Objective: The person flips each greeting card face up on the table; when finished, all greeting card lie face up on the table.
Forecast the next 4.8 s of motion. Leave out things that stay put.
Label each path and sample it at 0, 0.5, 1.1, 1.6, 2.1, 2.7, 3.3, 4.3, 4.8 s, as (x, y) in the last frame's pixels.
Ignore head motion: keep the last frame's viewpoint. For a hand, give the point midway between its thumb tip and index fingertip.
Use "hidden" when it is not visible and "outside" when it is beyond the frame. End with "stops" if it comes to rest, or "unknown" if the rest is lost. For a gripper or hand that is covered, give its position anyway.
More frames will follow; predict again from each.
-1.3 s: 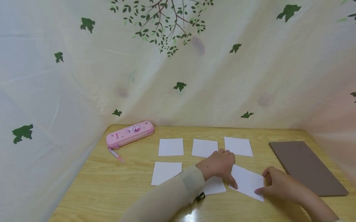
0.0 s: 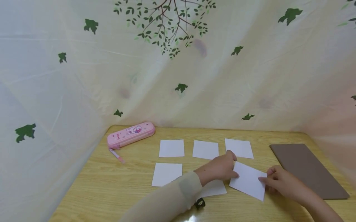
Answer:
greeting card with pink blossoms: (248, 181) (248, 173) (250, 167) (250, 164) (250, 158) (253, 164) (252, 169) stops
left hand: (237, 167) (235, 161) (236, 157) (237, 160) (235, 159) (236, 164) (234, 167) (233, 154) (233, 159)
right hand: (263, 176) (266, 168) (269, 164) (270, 162) (268, 162) (264, 163) unknown

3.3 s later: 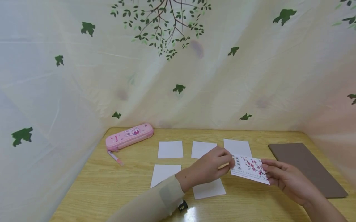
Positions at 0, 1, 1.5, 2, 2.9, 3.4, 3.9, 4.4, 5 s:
greeting card with pink blossoms: (250, 169) (248, 167) (247, 169) (247, 175) (246, 180) (245, 183) stops
left hand: (232, 167) (231, 154) (232, 159) (231, 170) (227, 176) (227, 164) (208, 171) (198, 182) (196, 186)

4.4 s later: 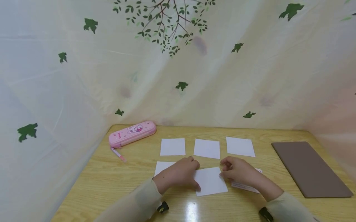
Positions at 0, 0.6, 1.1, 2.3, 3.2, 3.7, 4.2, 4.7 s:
greeting card with colorful cake drawing: (210, 181) (210, 181) (211, 181) (209, 178) (209, 168) (208, 160) (215, 160) (217, 166)
left hand: (200, 179) (199, 184) (199, 182) (198, 168) (198, 162) (197, 160) (202, 165) (203, 175)
right hand: (220, 170) (218, 173) (219, 172) (221, 170) (224, 161) (227, 160) (224, 159) (225, 156)

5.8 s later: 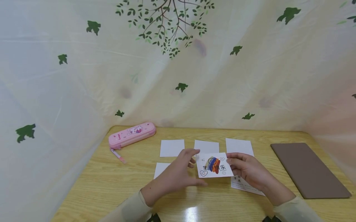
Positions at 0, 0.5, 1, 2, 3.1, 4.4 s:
greeting card with colorful cake drawing: (214, 165) (212, 168) (208, 173) (204, 176) stops
left hand: (203, 165) (197, 161) (196, 165) (194, 168) (164, 169) (160, 174)
right hand: (226, 157) (225, 159) (221, 167) (218, 172) (202, 170) (180, 172)

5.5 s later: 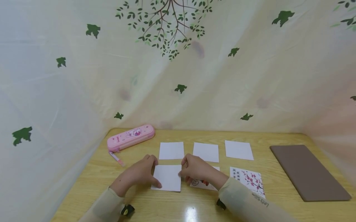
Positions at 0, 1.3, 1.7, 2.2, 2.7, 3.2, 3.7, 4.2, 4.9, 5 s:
dark greeting card with tulips: (166, 178) (168, 172) (171, 167) (175, 166) (175, 162) (177, 162) (180, 162) stops
left hand: (160, 175) (158, 163) (161, 159) (163, 161) (163, 162) (164, 164) (166, 167) (167, 170) (166, 161) (164, 157)
right hand: (180, 171) (183, 165) (187, 161) (191, 160) (194, 158) (191, 160) (191, 158) (193, 157) stops

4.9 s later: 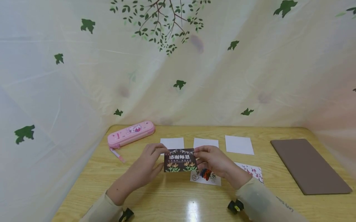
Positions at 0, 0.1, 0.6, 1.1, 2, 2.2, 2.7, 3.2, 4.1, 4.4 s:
dark greeting card with tulips: (180, 160) (180, 160) (177, 164) (171, 168) (165, 172) stops
left hand: (166, 158) (163, 153) (162, 156) (158, 160) (154, 162) (153, 161) (155, 154) (162, 148) (165, 145) (165, 146)
right hand: (194, 153) (194, 153) (191, 155) (185, 161) (176, 167) (176, 167) (181, 157) (181, 145) stops

